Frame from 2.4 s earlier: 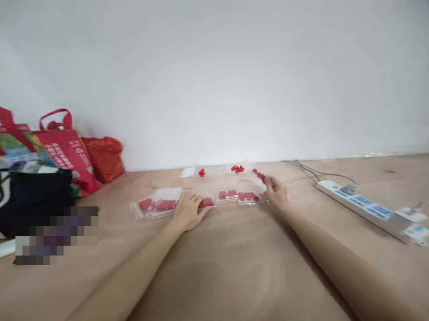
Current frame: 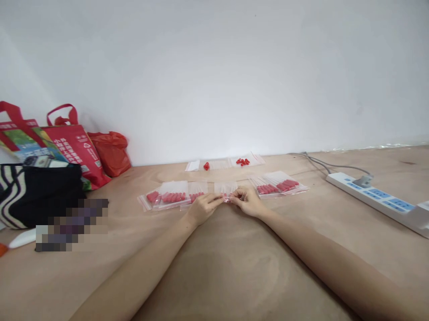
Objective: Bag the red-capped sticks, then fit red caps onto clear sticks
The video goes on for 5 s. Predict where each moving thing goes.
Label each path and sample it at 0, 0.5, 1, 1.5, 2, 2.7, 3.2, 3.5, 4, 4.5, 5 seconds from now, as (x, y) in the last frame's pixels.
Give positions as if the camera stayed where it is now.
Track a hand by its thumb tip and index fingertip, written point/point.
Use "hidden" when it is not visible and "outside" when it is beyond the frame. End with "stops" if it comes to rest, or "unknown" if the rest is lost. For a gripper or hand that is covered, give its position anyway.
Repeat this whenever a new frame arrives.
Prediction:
clear bag of red-capped sticks: (226, 193) (225, 194) (225, 194) (225, 194) (225, 192) (227, 201) (229, 210) stops
left hand: (220, 203)/(226, 201) (219, 202)/(224, 205) (221, 203)/(224, 205) (222, 205)/(225, 206) (223, 205)/(228, 206) (228, 223)/(229, 195) (227, 221)/(231, 210) (227, 223)/(229, 225) (222, 225)/(218, 220) (219, 219)/(218, 214) (217, 217)/(218, 216)
right hand: (230, 198)/(231, 202) (228, 200)/(229, 204) (224, 206)/(225, 205) (226, 202)/(228, 206) (229, 200)/(228, 202) (239, 205)/(234, 209) (244, 208)/(247, 209) (241, 212)/(235, 210) (237, 213)/(237, 210) (234, 221)/(228, 211) (237, 218)/(234, 211)

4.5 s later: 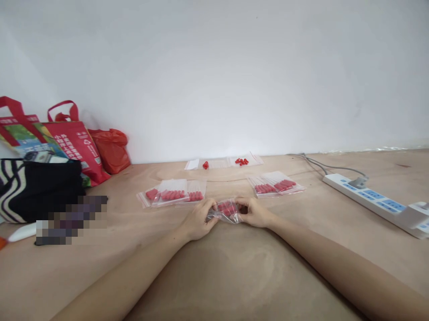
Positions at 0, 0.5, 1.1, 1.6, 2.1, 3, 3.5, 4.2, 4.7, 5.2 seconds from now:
red-capped clear stick: hidden (238, 206) (258, 179) (248, 193) (247, 196) hidden hidden (248, 193) stops
bunch of red-capped sticks: hidden hidden hidden hidden hidden hidden (232, 208) (236, 210) (240, 198) (266, 172)
left hand: (217, 217)/(216, 212) (215, 215)/(217, 213) (208, 212)/(210, 210) (215, 223)/(221, 208) (209, 211)/(216, 202) (214, 219)/(222, 204) stops
right hand: (232, 218)/(226, 209) (235, 215)/(232, 209) (259, 177)/(259, 175) (248, 196)/(243, 195) (244, 205)/(244, 194) (225, 217)/(226, 204) (231, 217)/(231, 208) (238, 218)/(233, 214) (235, 208)/(231, 203) (263, 170)/(264, 171)

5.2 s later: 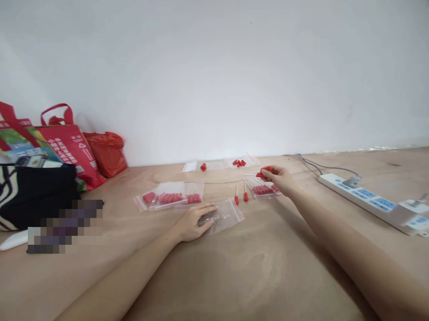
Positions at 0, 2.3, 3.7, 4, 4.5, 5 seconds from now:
clear bag of red-capped sticks: (223, 215) (151, 199) (149, 202) stops
clear bag of red-capped sticks: (194, 194) (194, 194) (192, 194) (193, 194) (194, 193) (216, 201)
bunch of red-capped sticks: (263, 173) (235, 199) stops
left hand: (212, 221)/(219, 209) (158, 190)/(149, 182) (180, 198)/(184, 198) (189, 202)/(192, 198) (194, 200)/(194, 203) (220, 209)/(220, 214)
right hand: (260, 171)/(261, 172) (233, 204)/(233, 201) (234, 176)/(226, 174) (246, 194)/(236, 194) (239, 207)/(242, 202) (229, 217)/(228, 209)

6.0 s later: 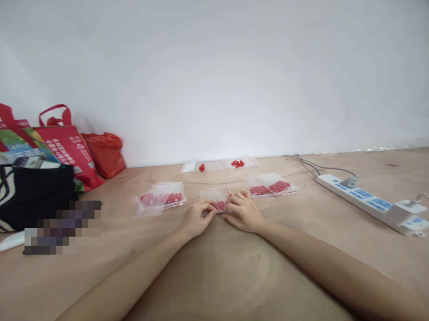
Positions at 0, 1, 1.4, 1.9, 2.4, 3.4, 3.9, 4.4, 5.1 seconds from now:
clear bag of red-capped sticks: (215, 201) (215, 200) (214, 204) (213, 207) (219, 213) (215, 214) (209, 212) (203, 209) (203, 209)
bunch of red-capped sticks: hidden hidden hidden hidden hidden (228, 212) (233, 200) (247, 184) (234, 198)
left hand: (215, 209)/(217, 214) (217, 210)/(218, 215) (211, 205)/(212, 208) (214, 221)/(214, 196) (211, 224)/(214, 207) (210, 221)/(218, 203) (201, 217)/(209, 203) (196, 216)/(203, 202) (200, 217)/(207, 206)
right hand: (224, 215)/(225, 212) (224, 212)/(217, 217) (219, 216)/(217, 222) (227, 219)/(226, 221) (226, 210)/(226, 210) (227, 221)/(227, 218) (232, 201)/(231, 201) (246, 184)/(243, 184) (232, 207)/(229, 194)

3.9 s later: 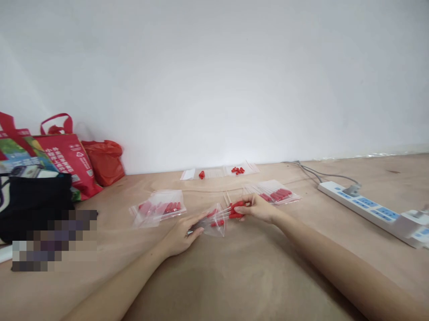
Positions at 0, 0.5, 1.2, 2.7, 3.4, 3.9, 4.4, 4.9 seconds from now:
clear bag of red-capped sticks: (210, 222) (204, 219) (204, 219) (210, 228) (210, 225) (202, 223) (172, 207) (187, 211)
clear bag of red-capped sticks: (145, 209) (145, 209) (145, 209) (145, 209) (145, 209) (145, 209) (153, 206) (176, 211)
bunch of red-capped sticks: (235, 210) (248, 192) (235, 208) (243, 207) stops
small bunch of red-capped sticks: hidden hidden hidden (218, 226) (262, 189) (251, 207) stops
left hand: (202, 228)/(210, 213) (196, 226)/(204, 211) (201, 227)/(208, 215) (203, 228)/(206, 216) (202, 224)/(199, 219) (191, 210)/(189, 214) (150, 197)/(143, 199) unknown
right hand: (234, 211)/(233, 210) (248, 192)/(244, 192) (233, 216)/(231, 202) (224, 235)/(218, 229) (265, 194)/(264, 190) (254, 210)/(246, 204) (252, 212)/(248, 204) (252, 211)/(249, 206)

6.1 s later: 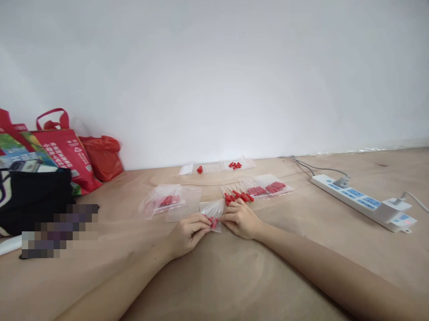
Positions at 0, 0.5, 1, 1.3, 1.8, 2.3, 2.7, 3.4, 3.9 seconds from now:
clear bag of red-capped sticks: (211, 216) (210, 208) (208, 205) (208, 205) (207, 206) (209, 214) (206, 213) (217, 223) (216, 225)
left hand: (208, 229)/(214, 232) (215, 223)/(214, 225) (212, 218)/(213, 222) (213, 217)/(213, 221) (213, 214)/(215, 221) (205, 211)/(207, 216) (214, 223)/(219, 223) (211, 228)/(215, 218) (212, 233)/(213, 225)
right hand: (222, 222)/(217, 223) (218, 221)/(218, 223) (220, 220)/(220, 220) (220, 217)/(218, 219) (219, 216)/(214, 222) (214, 226)/(212, 229) (226, 215)/(220, 216) (226, 227)/(222, 216) (226, 228)/(223, 222)

